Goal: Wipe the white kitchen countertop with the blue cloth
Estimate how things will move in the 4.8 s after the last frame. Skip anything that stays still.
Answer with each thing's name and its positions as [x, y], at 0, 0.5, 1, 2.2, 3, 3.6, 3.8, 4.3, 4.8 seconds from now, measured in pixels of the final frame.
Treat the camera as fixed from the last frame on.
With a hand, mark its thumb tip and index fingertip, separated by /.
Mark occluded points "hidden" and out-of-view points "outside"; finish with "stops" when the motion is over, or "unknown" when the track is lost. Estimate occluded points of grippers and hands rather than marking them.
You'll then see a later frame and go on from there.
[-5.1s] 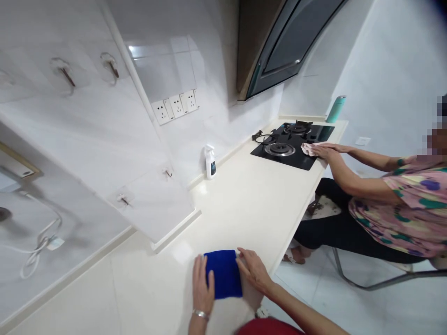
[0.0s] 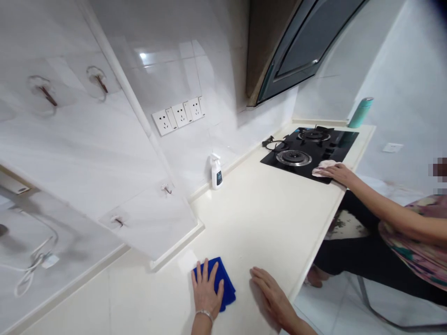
blue cloth: [215, 284] [185, 281] [189, 270] [162, 268] [194, 239] [200, 238] [198, 246] [182, 283] [194, 272]
left hand: [216, 281]/[214, 263] [194, 287]/[190, 270] [199, 271]/[196, 258] [166, 270]/[162, 258] [196, 239]/[198, 228] [199, 248]/[208, 237] [197, 260]/[207, 246] [186, 285]/[182, 268] [207, 269]/[202, 254]

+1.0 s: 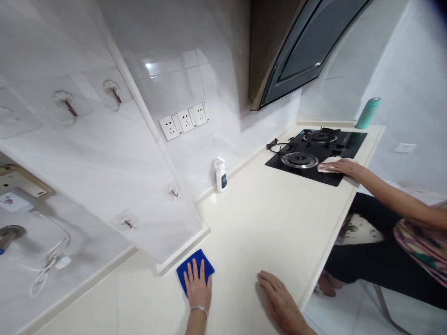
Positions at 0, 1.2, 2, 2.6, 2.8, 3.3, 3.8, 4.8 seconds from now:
blue cloth: [195, 273] [168, 271] [200, 242] [206, 241] [203, 249] [189, 286] [200, 275] [138, 329]
left hand: [205, 275]/[202, 261] [173, 272]/[169, 261] [201, 242]/[204, 231] [204, 251]/[214, 240] [203, 263]/[212, 249] [192, 288]/[189, 271] [213, 272]/[208, 257] [155, 312]/[148, 299]

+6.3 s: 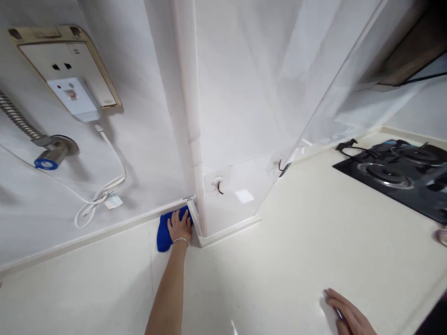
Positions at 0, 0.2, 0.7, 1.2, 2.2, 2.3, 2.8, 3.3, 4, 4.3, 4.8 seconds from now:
blue cloth: [172, 228] [172, 225] [175, 247] [171, 265] [181, 225] [180, 223] [179, 239] [186, 270] [258, 282] [254, 283] [254, 314]
left hand: [188, 219]/[187, 211] [187, 214]/[186, 208] [192, 240]/[191, 228] [186, 250]/[181, 239] [189, 214]/[189, 208] [189, 212]/[188, 206] [191, 226]/[192, 218] [204, 264]/[210, 251] [240, 270]/[236, 252] [236, 274]/[237, 255] [254, 319]/[248, 315]

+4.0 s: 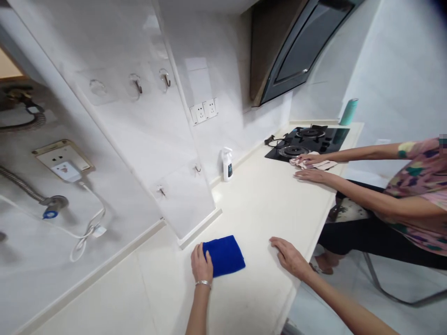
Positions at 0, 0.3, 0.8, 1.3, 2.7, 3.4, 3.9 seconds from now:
blue cloth: [223, 256] [223, 259] [222, 277] [218, 299] [201, 274] [259, 221] [235, 274]
left hand: [208, 252]/[206, 242] [208, 258]/[207, 245] [215, 275]/[214, 276] [217, 275]/[217, 269] [172, 280]/[164, 272] [169, 279]/[163, 272] [171, 274]/[163, 268]
right hand: [280, 255]/[271, 247] [273, 256]/[263, 248] [230, 269]/[228, 253] [226, 288]/[217, 268] [193, 290]/[187, 267] [249, 217]/[250, 209] [224, 282]/[222, 258]

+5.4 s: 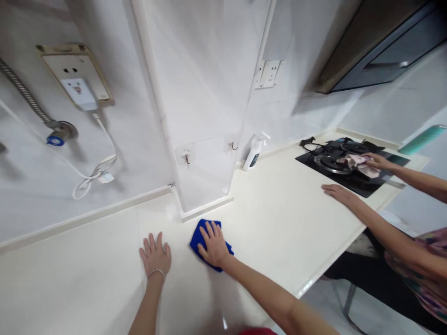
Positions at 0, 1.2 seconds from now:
blue cloth: [210, 245] [250, 311]
left hand: [165, 245]/[159, 234] [107, 302]/[93, 295]
right hand: [198, 247]/[201, 228] [238, 320]/[229, 289]

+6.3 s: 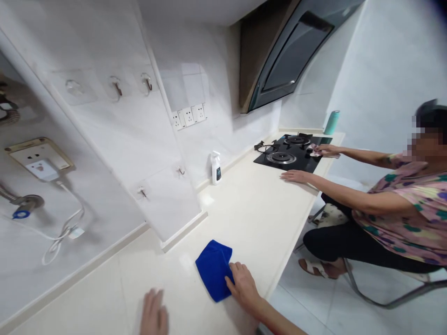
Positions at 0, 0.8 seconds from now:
blue cloth: [214, 269] [216, 281]
right hand: [229, 277]/[226, 266] [232, 286]/[230, 282]

